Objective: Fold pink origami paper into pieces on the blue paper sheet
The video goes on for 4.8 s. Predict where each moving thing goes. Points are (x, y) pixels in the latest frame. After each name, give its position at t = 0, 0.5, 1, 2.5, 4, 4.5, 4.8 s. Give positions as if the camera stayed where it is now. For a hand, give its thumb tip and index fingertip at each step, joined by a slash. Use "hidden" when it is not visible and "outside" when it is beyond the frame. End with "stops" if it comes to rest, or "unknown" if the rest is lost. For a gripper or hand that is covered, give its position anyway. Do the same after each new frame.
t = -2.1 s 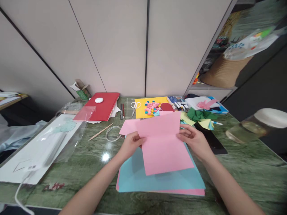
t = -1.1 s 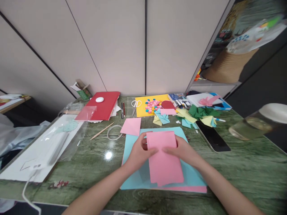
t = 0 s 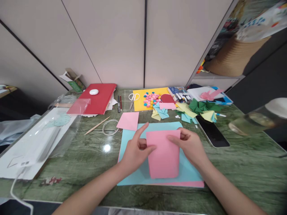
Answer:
left hand: (155, 146)/(147, 126) (155, 149)/(157, 136) (156, 151)/(157, 135) stops

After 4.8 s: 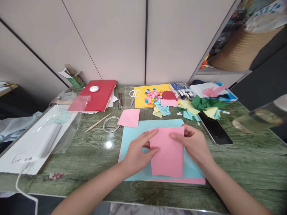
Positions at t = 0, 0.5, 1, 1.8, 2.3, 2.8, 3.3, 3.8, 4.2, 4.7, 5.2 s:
left hand: (157, 149)/(158, 130) (157, 149)/(158, 130) (157, 149)/(158, 130) (157, 149)/(158, 130) (157, 149)/(158, 130) (157, 149)/(158, 130) (157, 149)/(157, 129) (156, 148)/(157, 129) (154, 144)/(153, 126) (154, 145)/(155, 125) (155, 147)/(157, 128)
right hand: (171, 135)/(177, 136) (171, 135)/(178, 136) (171, 135)/(177, 136) (170, 135)/(178, 137) (171, 134)/(176, 135) (172, 133)/(175, 135) (172, 133)/(174, 134) (171, 133)/(174, 134) (171, 141)/(167, 136) (172, 139)/(169, 136) (176, 135)/(178, 134)

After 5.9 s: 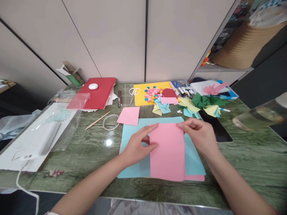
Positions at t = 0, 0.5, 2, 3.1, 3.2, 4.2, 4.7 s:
large pink paper sheet: (167, 151) (165, 148) (163, 142) (163, 139) (163, 139) (165, 141) (162, 137)
left hand: (155, 145)/(158, 125) (154, 143)/(156, 123) (152, 141)/(151, 118) (152, 140)/(154, 122) (152, 140)/(154, 122) (154, 143)/(156, 123) (152, 140)/(152, 120)
right hand: (177, 125)/(181, 129) (175, 130)/(178, 135) (172, 132)/(173, 135) (173, 132)/(177, 136) (173, 132)/(176, 136) (175, 127)/(182, 134) (173, 130)/(176, 134)

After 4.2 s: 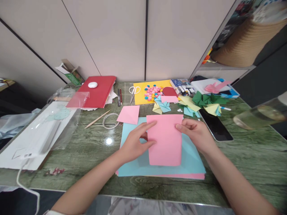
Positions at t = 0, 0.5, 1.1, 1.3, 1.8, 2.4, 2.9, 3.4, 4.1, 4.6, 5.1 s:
large pink paper sheet: (165, 140) (162, 135) (161, 134) (161, 132) (161, 132) (161, 130) (160, 127) (159, 126) (158, 123) (157, 122) (157, 121)
left hand: (154, 142)/(156, 122) (152, 139)/(152, 118) (151, 138)/(150, 116) (152, 138)/(153, 119) (152, 139)/(151, 117) (152, 139)/(150, 115) (153, 140)/(154, 119) (152, 140)/(151, 118) (152, 140)/(153, 119) (152, 140)/(151, 118) (151, 139)/(150, 117)
right hand: (175, 126)/(182, 132) (173, 129)/(176, 133) (171, 128)/(176, 133) (172, 128)/(175, 133) (172, 129)/(177, 133) (172, 128)/(177, 133) (172, 129)/(176, 134) (171, 129)/(176, 134) stops

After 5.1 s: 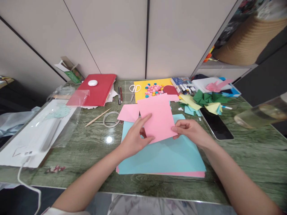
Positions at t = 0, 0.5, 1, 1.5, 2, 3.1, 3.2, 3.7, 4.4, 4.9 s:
large pink paper sheet: (158, 119) (157, 118) (164, 125) (166, 126) (162, 132) (165, 141) (166, 142) (165, 142) (165, 143) (165, 139)
left hand: (152, 137)/(151, 115) (151, 136)/(150, 114) (155, 145)/(160, 121) (154, 147)/(166, 131) (156, 142)/(162, 128) (157, 153)/(166, 130) (158, 154)/(166, 130) (159, 155)/(164, 128) (158, 153)/(162, 125) (157, 151)/(160, 122)
right hand: (172, 130)/(175, 133) (172, 130)/(174, 134) (173, 131)/(167, 129) (175, 125)/(176, 127) (172, 127)/(175, 130) (180, 121)/(186, 126) (181, 121)/(187, 127) (181, 117)/(187, 127) (186, 115)/(185, 127) (185, 117)/(181, 129)

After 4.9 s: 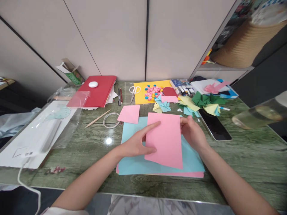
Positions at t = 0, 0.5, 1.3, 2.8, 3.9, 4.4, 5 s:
large pink paper sheet: (164, 140) (162, 135) (161, 128) (153, 120) (155, 122) (157, 125) (158, 138)
left hand: (157, 151)/(160, 123) (154, 147)/(156, 119) (154, 141)/(158, 123) (153, 135)/(150, 115) (152, 136)/(149, 114) (154, 140)/(153, 117) (151, 143)/(158, 125)
right hand: (183, 118)/(180, 130) (176, 123)/(178, 133) (174, 122)/(178, 132) (167, 132)/(175, 138) (167, 131)/(171, 136) (171, 127)/(176, 134) (177, 130)/(175, 130)

